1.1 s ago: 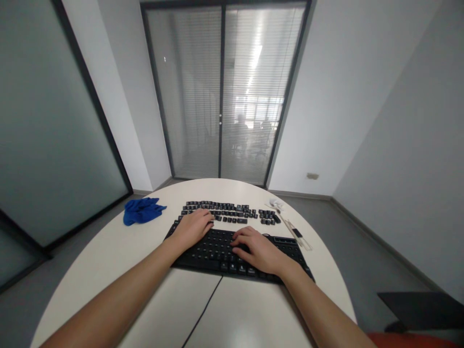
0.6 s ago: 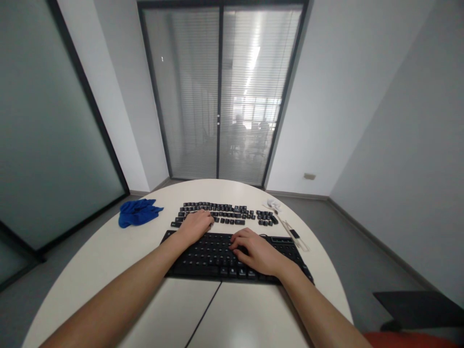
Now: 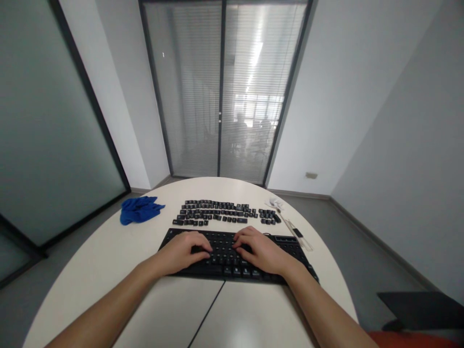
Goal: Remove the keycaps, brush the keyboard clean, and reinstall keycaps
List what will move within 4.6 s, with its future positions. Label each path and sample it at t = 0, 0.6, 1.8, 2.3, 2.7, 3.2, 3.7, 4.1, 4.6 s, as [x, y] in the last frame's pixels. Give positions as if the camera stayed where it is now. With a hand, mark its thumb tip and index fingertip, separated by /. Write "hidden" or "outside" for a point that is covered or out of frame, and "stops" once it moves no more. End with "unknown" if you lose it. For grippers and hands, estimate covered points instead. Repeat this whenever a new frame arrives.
left hand: [209, 253]/[213, 252] [205, 258]/[208, 258] [204, 257]/[211, 257] [205, 260]/[210, 258] [205, 261]/[211, 261] [205, 258]/[212, 256] [206, 259]/[212, 257] [205, 263]/[212, 264] [205, 267]/[208, 271]
right hand: [239, 250]/[234, 251] [231, 247]/[234, 251] stops

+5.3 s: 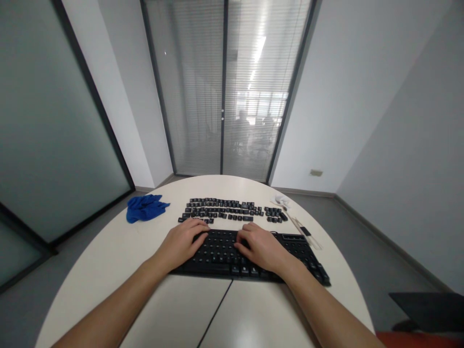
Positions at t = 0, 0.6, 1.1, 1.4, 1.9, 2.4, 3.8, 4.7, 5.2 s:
black keycap: hidden hidden hidden [216, 220] [206, 254] [207, 255] stops
left hand: [206, 234]/[211, 233] [208, 225]/[211, 223] [211, 222]/[215, 223] [214, 223]/[218, 223] [203, 258]/[208, 254] [204, 258]/[208, 256] [200, 272]/[207, 264] [204, 248]/[203, 255] [202, 225]/[206, 222]
right hand: [236, 244]/[240, 246] [235, 245]/[235, 241] [236, 245]/[235, 241] [232, 248]/[230, 240] [221, 269]/[215, 257] [221, 268]/[215, 256] [221, 283]/[208, 261] [217, 283]/[211, 264] [215, 283]/[211, 261]

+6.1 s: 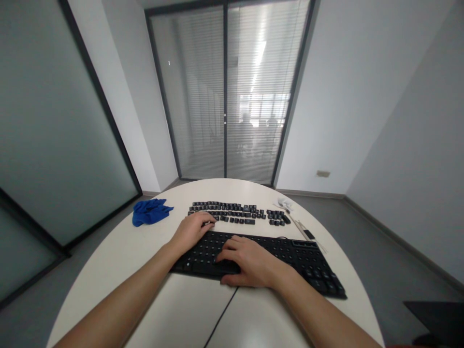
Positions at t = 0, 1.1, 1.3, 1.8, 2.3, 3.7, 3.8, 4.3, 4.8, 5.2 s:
black keycap: [213, 223] [211, 260] [212, 262] [213, 262] [213, 262] [209, 260] stops
black keycap: hidden hidden hidden hidden hidden [201, 224] [201, 224] [202, 225] [205, 225] [209, 235]
left hand: [212, 225]/[216, 224] [207, 259]/[210, 262] [208, 260]/[212, 263] [207, 262]/[215, 263] [207, 261]/[213, 263] [199, 231]/[202, 228] [198, 230]/[202, 227] [200, 227]/[205, 224] [202, 225]/[207, 225] [206, 234]/[211, 234]

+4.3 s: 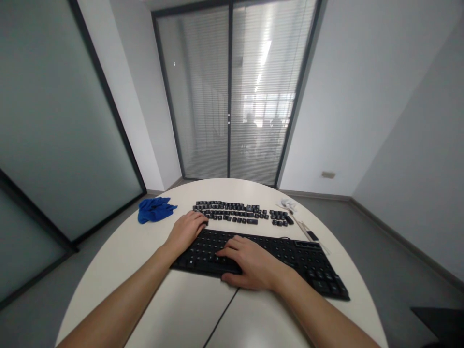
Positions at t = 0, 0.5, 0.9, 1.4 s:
black keycap: [206, 223] [208, 223] [212, 233] [205, 252]
left hand: [204, 225]/[208, 223] [205, 223]/[210, 223] [209, 232]/[214, 233] [203, 253]/[205, 253]

